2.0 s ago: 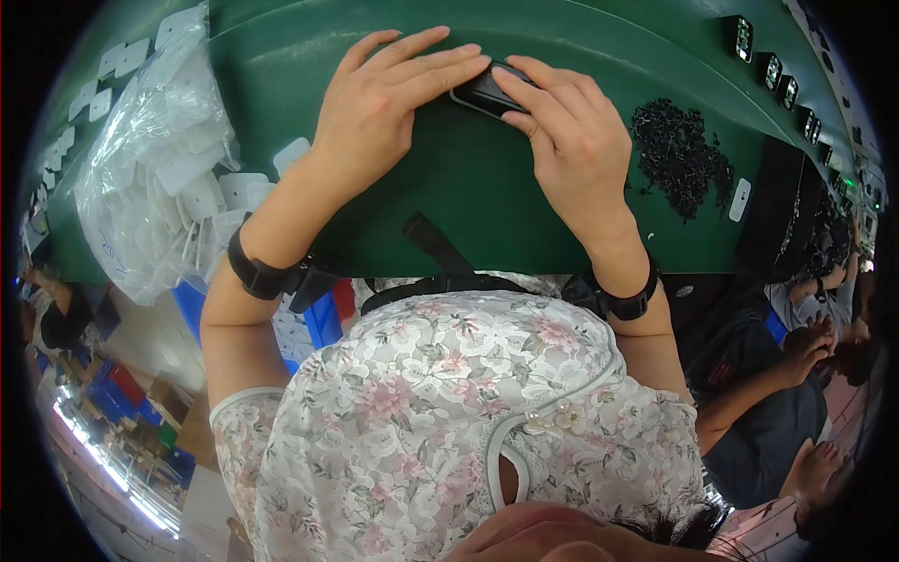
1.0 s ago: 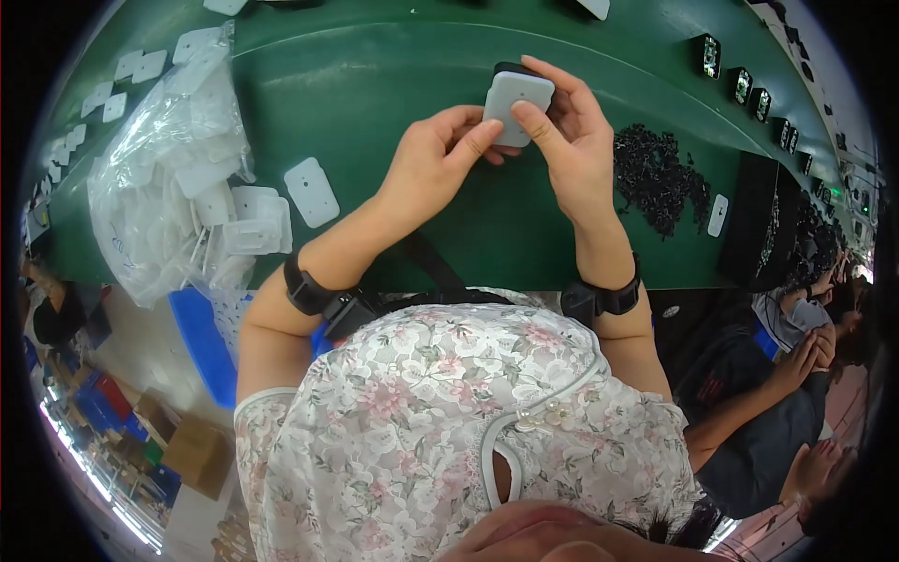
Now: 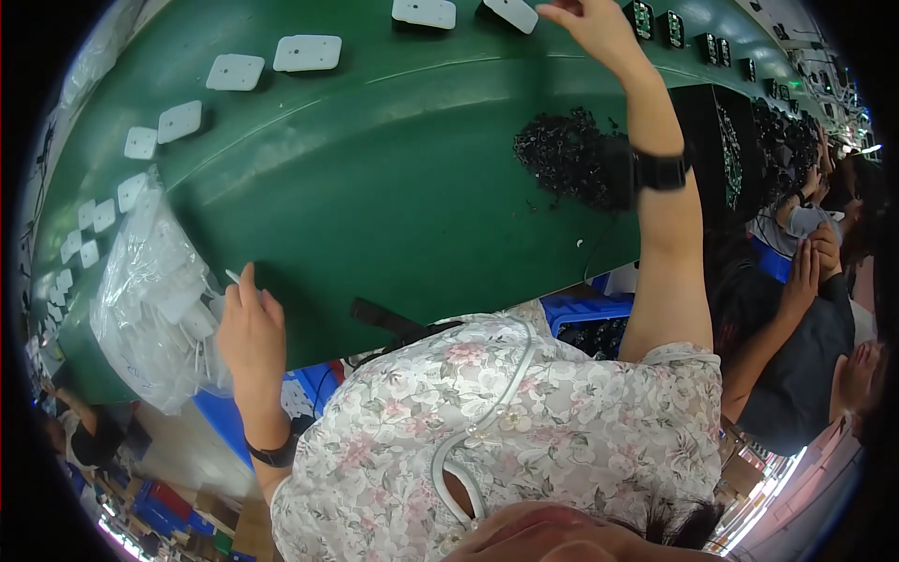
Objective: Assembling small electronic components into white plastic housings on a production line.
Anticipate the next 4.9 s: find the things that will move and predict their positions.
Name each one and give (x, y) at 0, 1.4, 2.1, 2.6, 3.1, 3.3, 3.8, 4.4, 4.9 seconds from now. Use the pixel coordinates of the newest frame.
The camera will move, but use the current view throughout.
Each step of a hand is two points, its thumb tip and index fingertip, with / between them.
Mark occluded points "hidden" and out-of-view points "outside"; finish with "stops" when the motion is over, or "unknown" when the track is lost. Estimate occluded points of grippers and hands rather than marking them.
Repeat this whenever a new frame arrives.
white plastic cover: (235, 278) (348, 184) (384, 218) (361, 228) (293, 192) (313, 179) (332, 184) (336, 212) (334, 209)
small black plastic button: hidden (438, 119) hidden hidden hidden hidden (358, 185) (361, 203) (342, 200)
left hand: (262, 289)/(240, 257) (334, 166)/(335, 138) (347, 162)/(350, 159) (328, 168)/(334, 163) (302, 182)/(311, 169) (324, 185)/(334, 168) (353, 195)/(355, 189) (349, 208)/(350, 207) (319, 197)/(336, 182)
right hand: (542, 17)/(547, 3) (446, 117)/(444, 114) (384, 167)/(389, 159) (350, 178)/(364, 172) (312, 188)/(326, 182) (347, 176)/(356, 172) (369, 186)/(379, 183) (371, 209)/(385, 180) (379, 183)/(398, 154)

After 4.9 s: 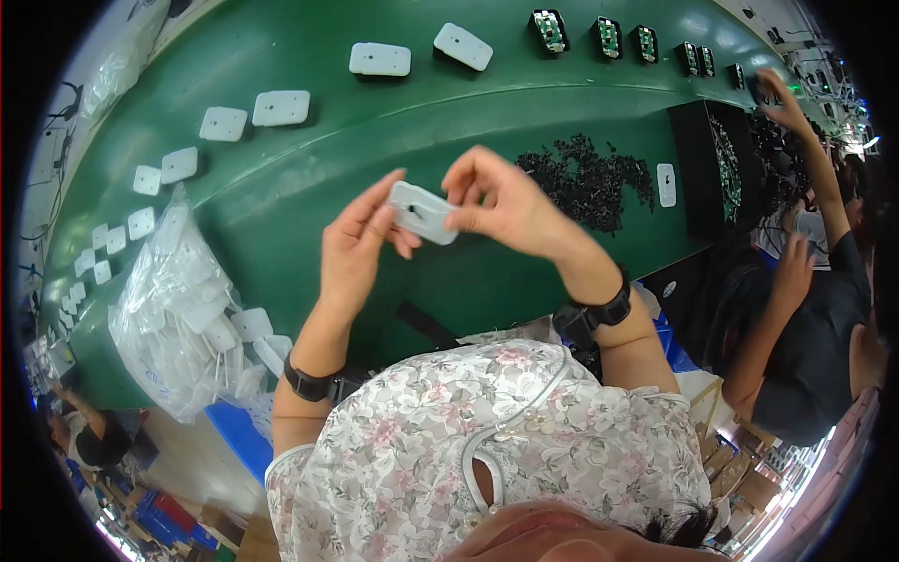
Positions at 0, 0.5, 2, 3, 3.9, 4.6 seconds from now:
white plastic cover: (423, 212) (383, 194) (418, 203) (518, 58) (508, 39) (508, 39)
black housing with circuit board: (548, 31) (556, 40) (416, 190) (509, 48) (501, 48) (501, 48)
clear bag of white covers: (176, 316) (176, 316) (176, 316) (176, 316) (176, 316) (177, 352)
white plastic cover: hidden hidden hidden hidden (275, 315) (325, 230)
white plastic cover: hidden hidden hidden (281, 354) (281, 354) (346, 271)
left hand: (389, 205)/(403, 193) (381, 183)/(359, 160) (378, 218)/(406, 176) (401, 250)/(390, 227) (263, 303)/(246, 298) (322, 287)/(259, 280)
right hand: (450, 196)/(465, 172) (544, 43)/(554, 21) (450, 206)/(419, 173) (517, 51)/(508, 32) (438, 127)/(424, 111) (382, 259)/(335, 254)

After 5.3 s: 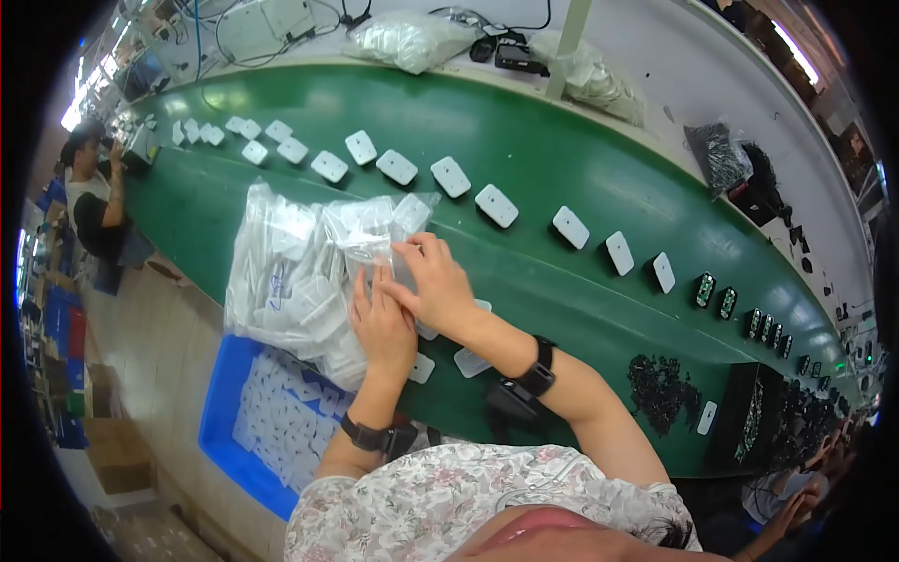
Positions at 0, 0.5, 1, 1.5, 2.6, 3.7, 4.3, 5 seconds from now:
white plastic cover: (479, 309) (479, 310) (479, 311) (478, 312) (544, 348) (563, 350) (567, 360) (569, 374)
white plastic cover: (473, 360) (473, 360) (473, 360) (478, 363) (503, 349) stops
white plastic cover: hidden (430, 322) (429, 314) hidden (486, 311) stops
left hand: (405, 295)/(383, 263) (390, 275)/(358, 248) (431, 327)/(417, 301) (457, 339)/(460, 310) (526, 340)/(567, 333) (563, 339)/(582, 327) (573, 338)/(583, 332) (568, 340)/(570, 334)
right hand: (392, 281)/(399, 247) (380, 241)/(383, 232) (391, 236)/(394, 226) (470, 370)/(479, 324) (635, 368)/(649, 348) (626, 352)/(630, 351) (595, 342)/(605, 325) (589, 352)/(595, 350)

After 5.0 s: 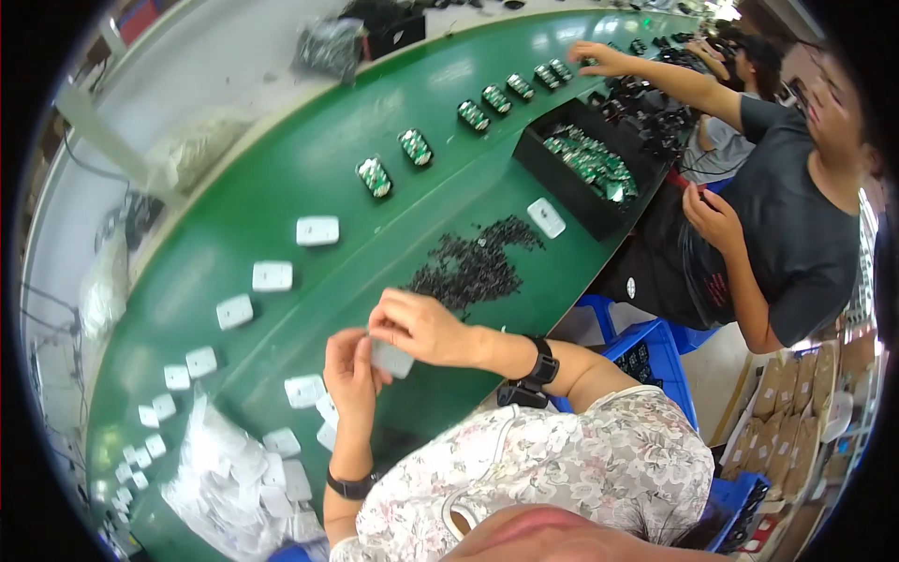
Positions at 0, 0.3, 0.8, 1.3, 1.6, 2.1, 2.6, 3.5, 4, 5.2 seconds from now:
black housing with circuit board: (375, 177) (375, 177) (375, 177) (375, 177) (375, 177) (375, 177) (375, 177) (375, 177) (376, 191) (359, 320)
white plastic cover: (389, 358) (369, 326) (374, 325) (369, 333) (377, 337) (379, 338) (355, 324) (375, 334) (350, 322) (360, 332)
small black plastic button: (373, 319) (375, 317) (370, 332) (372, 338) (369, 336) (365, 333) (361, 330) (367, 340) (344, 315) hidden
left hand: (362, 338)/(361, 330) (358, 336)/(363, 328) (368, 340)/(368, 331) (363, 341)/(367, 338) (366, 343)/(371, 341) (369, 345)/(373, 344) (353, 339)/(353, 336) (359, 345)/(362, 337) (332, 304)/(336, 299) (330, 346)/(335, 307)
right hand: (376, 331)/(381, 322) (387, 316)/(390, 312) (382, 330)/(386, 326) (380, 330)/(383, 311) (382, 342)/(382, 322) (383, 345)/(380, 329) (372, 332)/(367, 322) (373, 342)/(382, 325) (345, 192)/(361, 166) (368, 325)/(348, 306)

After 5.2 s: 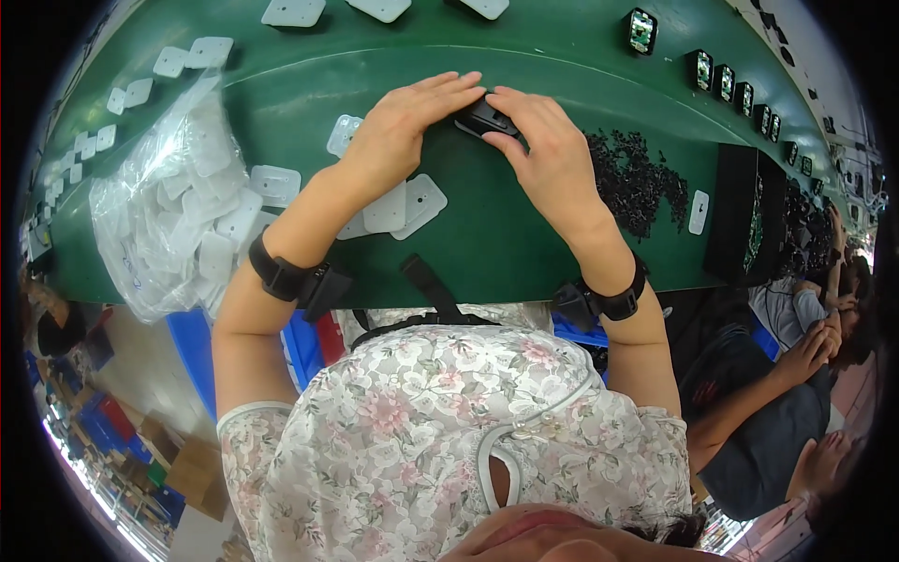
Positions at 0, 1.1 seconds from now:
black housing with circuit board: (487, 119) (521, 79)
white plastic cover: (478, 132) (522, 108)
left hand: (423, 116)/(477, 84) (502, 122)/(498, 117)
right hand: (493, 133)/(495, 96) (529, 108)/(535, 66)

